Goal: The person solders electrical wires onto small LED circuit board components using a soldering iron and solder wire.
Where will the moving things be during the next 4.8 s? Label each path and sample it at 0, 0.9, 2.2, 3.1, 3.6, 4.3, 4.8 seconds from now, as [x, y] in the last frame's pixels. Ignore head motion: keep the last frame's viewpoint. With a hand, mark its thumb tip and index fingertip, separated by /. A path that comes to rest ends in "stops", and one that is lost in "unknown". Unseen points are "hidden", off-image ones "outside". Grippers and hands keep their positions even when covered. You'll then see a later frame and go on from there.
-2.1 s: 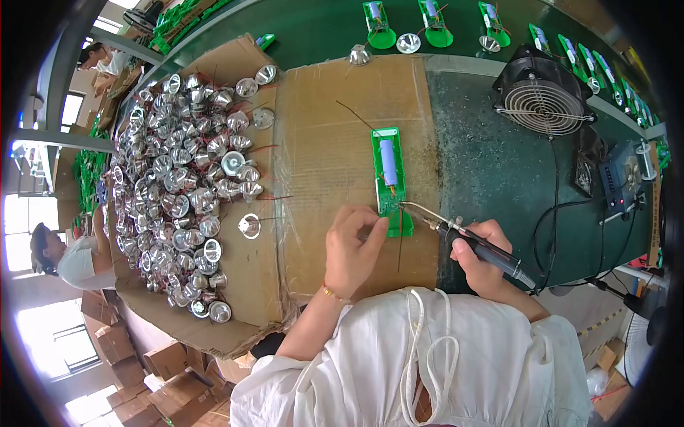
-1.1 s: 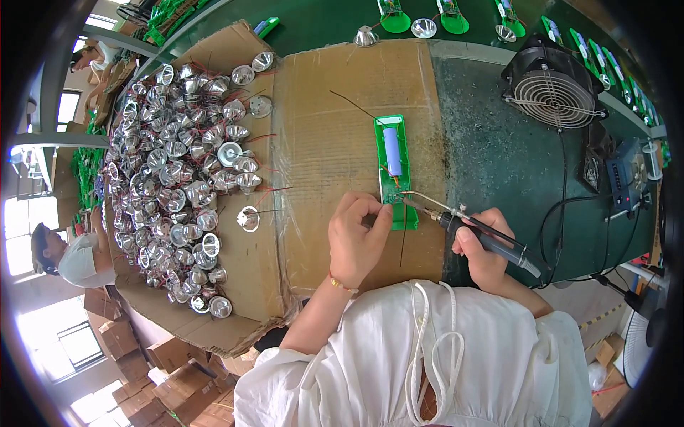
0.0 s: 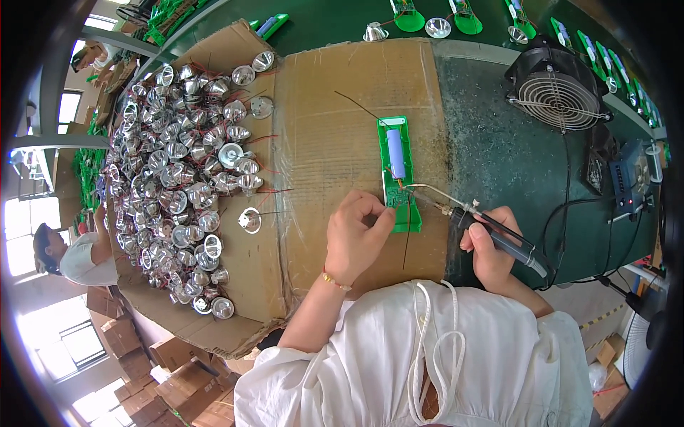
soldering iron: [494, 235] [496, 235] [500, 221] [478, 244] stops
green housing with battery and circuit board: [273, 26] [274, 21] [385, 177] stops
silver LED reflector with wires: [370, 220] [404, 25] stops
silver LED reflector with wires: hidden hidden [330, 189] [317, 168] stops
left hand: [387, 210]/[382, 213] [275, 26]/[271, 21] [306, 158]/[309, 165] [377, 215]/[370, 223] unknown
right hand: [473, 224]/[480, 218] [472, 221]/[482, 218] [480, 208]/[487, 205] [451, 235]/[459, 229] stops

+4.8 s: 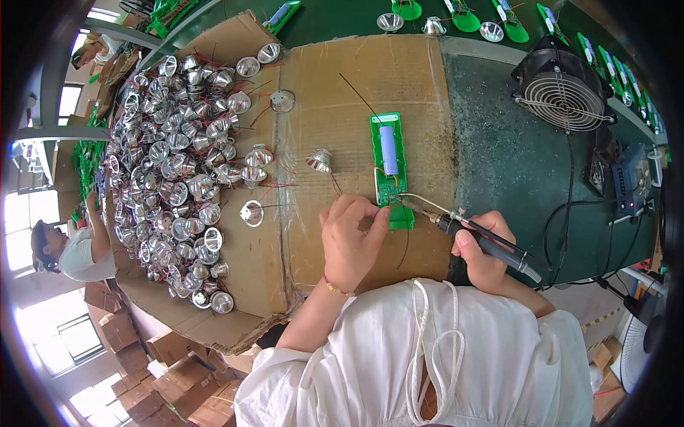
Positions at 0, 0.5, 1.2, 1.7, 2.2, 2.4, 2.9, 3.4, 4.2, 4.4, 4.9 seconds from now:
soldering iron: [486, 242] [486, 240] [486, 238] [481, 234] [501, 230] [507, 225] [511, 222] [504, 220] [508, 211] stops
green housing with battery and circuit board: [390, 171] [390, 171] [390, 171] [390, 171] [390, 171] [392, 170] [382, 15] stops
silver LED reflector with wires: [320, 161] [320, 159] [319, 160] [320, 161] [320, 161] [322, 158] [350, 44] stops
left hand: [384, 209]/[375, 216] [385, 210]/[376, 217] [382, 208]/[374, 216] [382, 205]/[375, 213] [380, 206]/[370, 214] [382, 205]/[374, 209] [339, 136]/[336, 100] [288, 83]/[275, 54] [260, 88]/[249, 70] [242, 82]/[225, 66] [217, 135]/[203, 114]
right hand: [459, 233]/[467, 228] [463, 232]/[471, 227] [461, 229]/[469, 224] [456, 224]/[464, 221] [480, 221]/[487, 215] [490, 211]/[494, 209] [485, 205]/[490, 203] [483, 205]/[490, 203] [496, 202]/[500, 201] [496, 203]/[500, 203] [492, 206]/[496, 202]

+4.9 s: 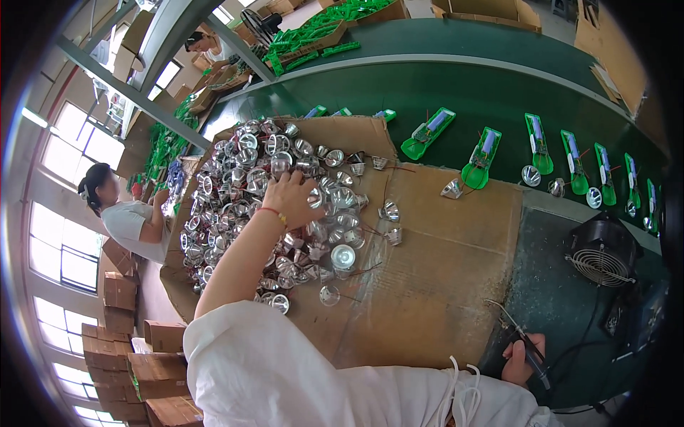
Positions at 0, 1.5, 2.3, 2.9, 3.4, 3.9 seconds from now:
soldering iron: [528, 348] [522, 360] [532, 347] [525, 360] [519, 360] [506, 365]
green housing with battery and circuit board: [427, 133] [442, 129] [461, 297] stops
silver LED reflector with wires: hidden [410, 291] [410, 291] [416, 307] [421, 319] [425, 343]
left hand: [318, 212]/[310, 186] [433, 150]/[422, 126] [440, 335]/[428, 316] [404, 316]/[410, 310] [408, 342]/[421, 331] [431, 324]/[431, 318]
right hand: [517, 339]/[521, 336] [505, 350]/[513, 345] [525, 333]/[526, 332] [514, 348]/[517, 345] [509, 352]/[515, 347] [490, 358]/[501, 351]

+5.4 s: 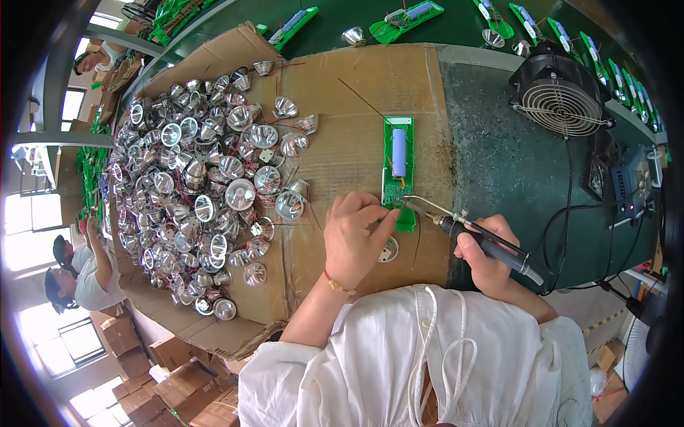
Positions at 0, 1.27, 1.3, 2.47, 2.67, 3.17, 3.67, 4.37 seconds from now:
soldering iron: [487, 243] [505, 226] [505, 225] [514, 221] [509, 216] [506, 208] [519, 203] [484, 246]
green housing with battery and circuit board: [399, 173] [391, 153] [385, 143] outside stops
green housing with battery and circuit board: [293, 28] [293, 28] [293, 28] [394, 118] [391, 171] stops
silver LED reflector with wires: [387, 250] [387, 228] [385, 219] [361, 30] stops
silver LED reflector with wires: hidden hidden hidden hidden [308, 119] [313, 126] [329, 160] [355, 215]
left hand: [393, 213]/[387, 212] [368, 194]/[364, 197] [361, 184]/[357, 188] [384, 129]/[360, 82] [370, 174]/[328, 144] [290, 114]/[286, 119] [362, 190]/[360, 195] [376, 202]/[370, 204]
right hand: [462, 235]/[470, 229] [483, 210]/[488, 208] [483, 210]/[488, 208] [489, 205]/[493, 202] [489, 199]/[492, 198] [490, 194]/[489, 195] [504, 191]/[502, 190] [460, 239]/[471, 228]

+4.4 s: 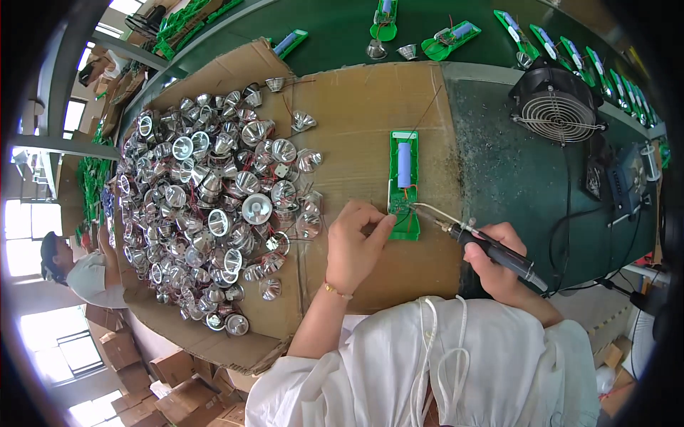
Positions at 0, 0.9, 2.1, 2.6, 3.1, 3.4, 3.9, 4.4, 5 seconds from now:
soldering iron: [493, 251] [486, 251] [485, 238] [493, 243] [527, 228] [525, 218] [511, 232] [516, 234] [513, 221]
green housing with battery and circuit board: [403, 184] [403, 184] [403, 184] [403, 184] [403, 184] [400, 147] [400, 30] stops
green housing with battery and circuit board: [289, 43] [289, 43] [289, 43] [289, 43] [289, 43] [289, 43] [319, 30] [332, 53] [407, 181]
silver LED reflector with wires: [369, 228] [372, 229] hidden hidden [383, 263] [401, 216] [397, 59] stops
left hand: [389, 216]/[383, 217] [392, 220]/[385, 221] [393, 217]/[387, 221] [393, 216]/[386, 221] [398, 218]/[391, 221] [398, 177]/[390, 186] [322, 36]/[314, 17] [338, 65]/[325, 43] [340, 191]/[329, 174]
right hand: [470, 247]/[479, 235] [462, 246]/[469, 239] [459, 231]/[465, 228] [469, 235]/[475, 228] [510, 218]/[510, 215] [509, 204]/[506, 204] [496, 225]/[502, 220] [496, 224]/[501, 219] [498, 208]/[500, 206]

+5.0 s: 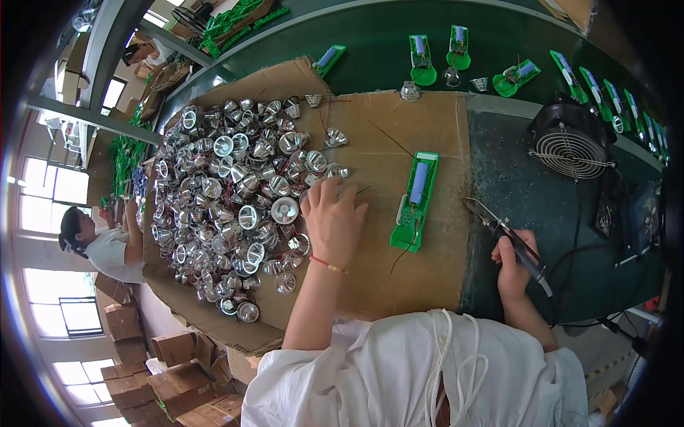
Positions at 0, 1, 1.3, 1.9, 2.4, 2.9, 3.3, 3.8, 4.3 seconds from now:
soldering iron: [517, 251] [484, 265] [489, 264] [510, 274] [510, 275] [496, 276] [489, 271] [502, 272] [518, 263]
silver LED reflector with wires: hidden hidden hidden [382, 256] [382, 262] [396, 269] [401, 265] stops
left hand: [362, 203]/[354, 186] [405, 224]/[399, 229] [405, 223]/[398, 228] [374, 251]/[365, 252] [383, 271]/[392, 256] [401, 247]/[398, 241] [407, 232]/[402, 232] [408, 231]/[403, 231] [395, 227]/[390, 225]
right hand: [505, 236]/[507, 235] [458, 253]/[469, 250] [466, 251]/[475, 249] [491, 261]/[498, 257] [490, 262]/[497, 257] [474, 264]/[484, 259] [466, 260]/[476, 258] [478, 258]/[487, 254] [499, 251]/[506, 249]

